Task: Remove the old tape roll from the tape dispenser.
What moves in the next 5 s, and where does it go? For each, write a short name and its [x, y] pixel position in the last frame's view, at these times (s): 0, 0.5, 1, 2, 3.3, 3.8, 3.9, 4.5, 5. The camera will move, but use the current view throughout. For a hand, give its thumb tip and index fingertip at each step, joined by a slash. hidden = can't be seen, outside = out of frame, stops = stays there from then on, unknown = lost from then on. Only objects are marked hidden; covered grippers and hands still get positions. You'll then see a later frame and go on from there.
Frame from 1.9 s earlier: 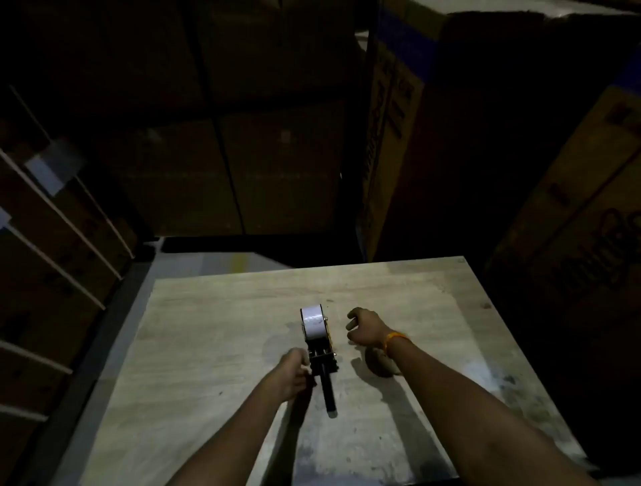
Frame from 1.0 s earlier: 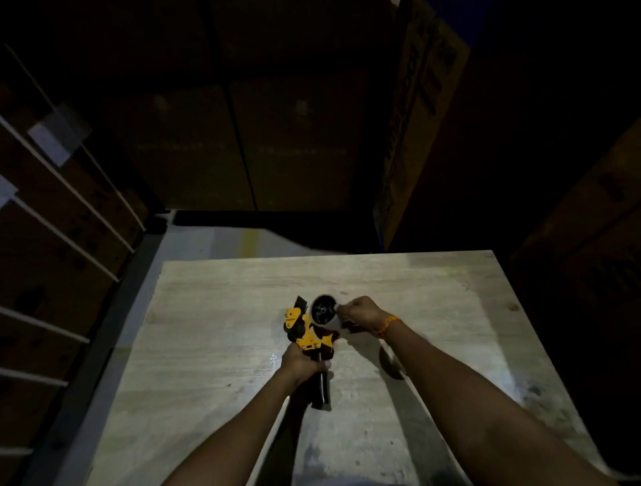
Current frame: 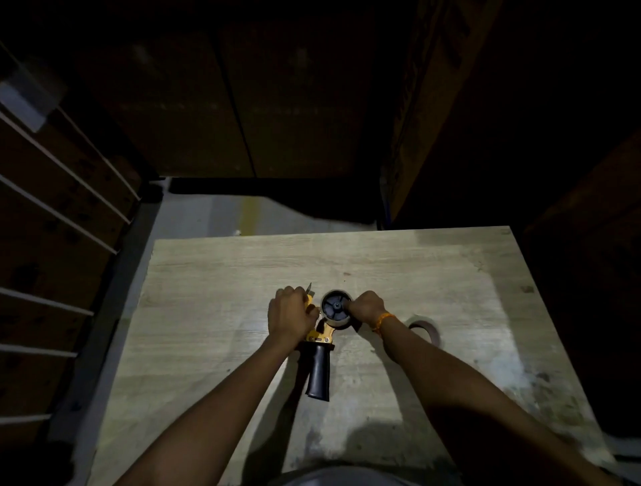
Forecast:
yellow and black tape dispenser: [319, 335] [319, 336] [320, 337] [310, 353] [311, 347] [318, 345] stops
empty cardboard tape roll: [338, 308] [336, 308] [324, 292] [305, 318] [312, 309] [307, 306] [309, 307] [305, 307] [299, 311]
left hand: [317, 308]/[305, 304] [307, 316]/[292, 294] [333, 322]/[313, 279] [324, 336]/[317, 311] [329, 321]/[317, 301] [328, 317]/[321, 297] [330, 318]/[320, 297] [324, 319]/[320, 303] [318, 322]/[318, 304]
right hand: [344, 306]/[358, 312] [343, 306]/[356, 308] [315, 292]/[340, 302] [325, 321]/[321, 323] [331, 303]/[329, 309] [327, 337]/[323, 291] [328, 337]/[324, 292] [330, 334]/[334, 295] [327, 339]/[331, 298]

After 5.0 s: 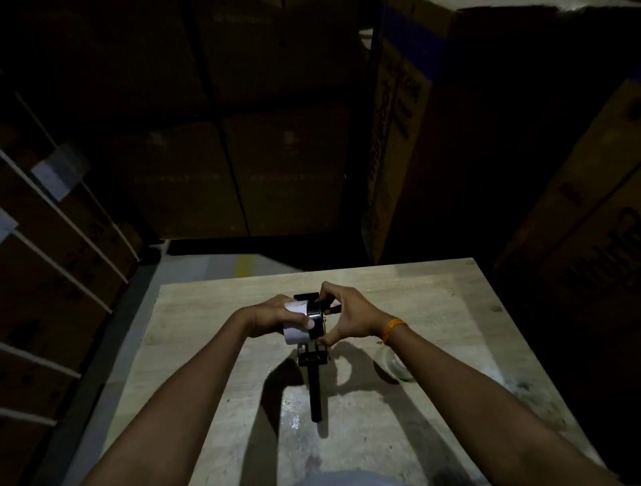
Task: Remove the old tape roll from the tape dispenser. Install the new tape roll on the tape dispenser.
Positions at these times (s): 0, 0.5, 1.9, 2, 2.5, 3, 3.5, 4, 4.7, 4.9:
yellow and black tape dispenser: [314, 353] [319, 360] [307, 376] [310, 374] [319, 367] [325, 370] [321, 364] [320, 366] stops
empty cardboard tape roll: [295, 322] [298, 326] [298, 327] [299, 329] [315, 329] [356, 325] [385, 321] stops
full clear tape roll: [403, 363] [403, 363] [403, 363] [403, 363] [403, 363] [403, 363] [403, 363] [407, 355] [373, 349] [350, 340]
left hand: [312, 327]/[311, 317] [313, 343]/[316, 321] [314, 324]/[298, 316] [317, 326]/[301, 318] [335, 349]/[308, 321] [358, 348]/[333, 312] [325, 366]/[316, 346] [316, 385]/[315, 378] [310, 400]/[309, 396] [310, 403]/[307, 400]
right hand: [321, 340]/[322, 306] [325, 345]/[331, 312] [334, 371]/[339, 344] [337, 370]/[339, 341] [331, 362]/[342, 317] [351, 339]/[365, 312] [386, 330]/[401, 318] [394, 373]/[411, 346] [366, 372]/[375, 325] [346, 361]/[355, 316]

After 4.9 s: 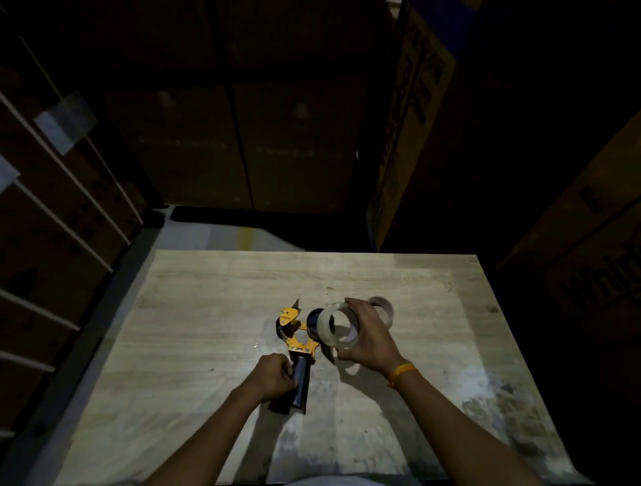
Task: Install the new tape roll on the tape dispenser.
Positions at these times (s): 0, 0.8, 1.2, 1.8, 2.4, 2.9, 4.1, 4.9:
yellow and black tape dispenser: [301, 345] [299, 345] [299, 348] [295, 347] [290, 351] [285, 355] [307, 351] [307, 350]
full clear tape roll: [338, 326] [317, 317] [316, 323] [312, 322] [306, 323] [304, 325] [317, 321] [317, 320]
left hand: [292, 382]/[290, 378] [297, 395]/[283, 388] [298, 396]/[284, 392] [295, 396]/[285, 393] [294, 399]/[286, 387] [290, 399]/[278, 391] [310, 333]/[296, 335] [300, 339]/[293, 336]
right hand: [331, 346]/[346, 302] [303, 336]/[324, 312] [308, 335]/[322, 315] [297, 360]/[294, 328] [297, 348]/[289, 331] [289, 359]/[278, 336] [336, 333]/[333, 325] [333, 332]/[330, 322]

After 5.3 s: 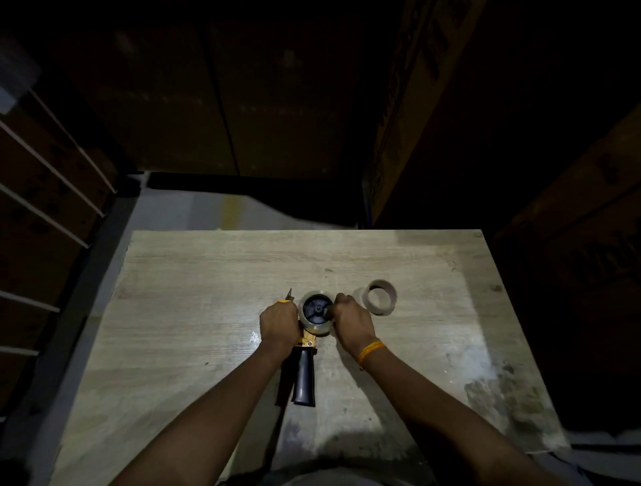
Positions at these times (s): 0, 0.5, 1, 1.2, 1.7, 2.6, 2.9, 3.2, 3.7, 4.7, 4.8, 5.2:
yellow and black tape dispenser: [306, 340] [303, 342] [301, 342] [302, 340] [310, 334] [312, 327] [306, 324] [306, 325] [309, 333] stops
full clear tape roll: [317, 312] [317, 313] [315, 312] [312, 310] [322, 308] [313, 314] [304, 313] [304, 316] [307, 325] stops
left hand: [289, 324]/[289, 321] [292, 329]/[284, 328] [285, 340]/[283, 333] [288, 344]/[280, 336] [279, 332]/[275, 329] [282, 282]/[273, 285] [284, 270]/[277, 275] [286, 263]/[285, 263] [285, 286]/[286, 287] [285, 277]/[287, 278] [287, 276]/[289, 275] [287, 274]/[294, 270]
right hand: [336, 320]/[333, 314] [338, 325]/[333, 314] [294, 372]/[303, 368] [301, 367]/[314, 358] [314, 360]/[321, 355] [314, 369]/[316, 368] [308, 371]/[312, 367] [306, 375]/[314, 370] [308, 385]/[317, 379] [314, 383]/[319, 378] [309, 383]/[315, 380] [311, 348]/[310, 367]

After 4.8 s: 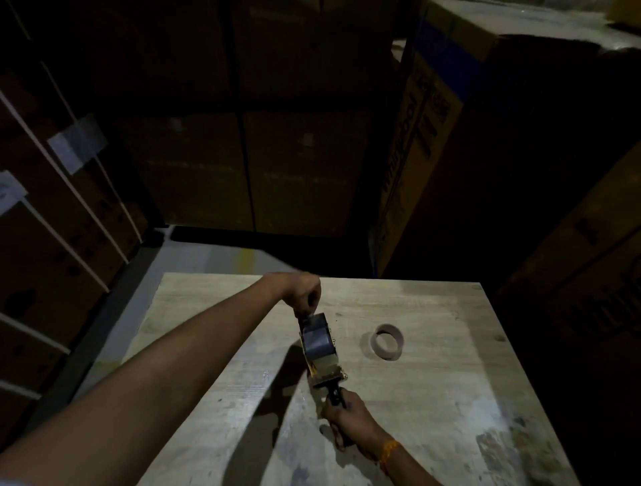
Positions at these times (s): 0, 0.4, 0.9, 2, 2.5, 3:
yellow and black tape dispenser: [324, 364] [322, 363] [322, 361] [323, 352] [317, 348] [312, 360]
full clear tape roll: [322, 357] [320, 356] [320, 355] [321, 344] [330, 329] [325, 335]
left hand: [304, 312]/[306, 311] [304, 309]/[310, 307] [303, 309]/[310, 306] [277, 314]/[282, 312] [273, 358]/[275, 357] [263, 372]/[267, 371]
right hand: [322, 414]/[328, 411] [325, 378]/[323, 398] [326, 373]/[331, 404] [314, 384]/[322, 393] [312, 368]/[324, 370] [309, 386]/[327, 379]

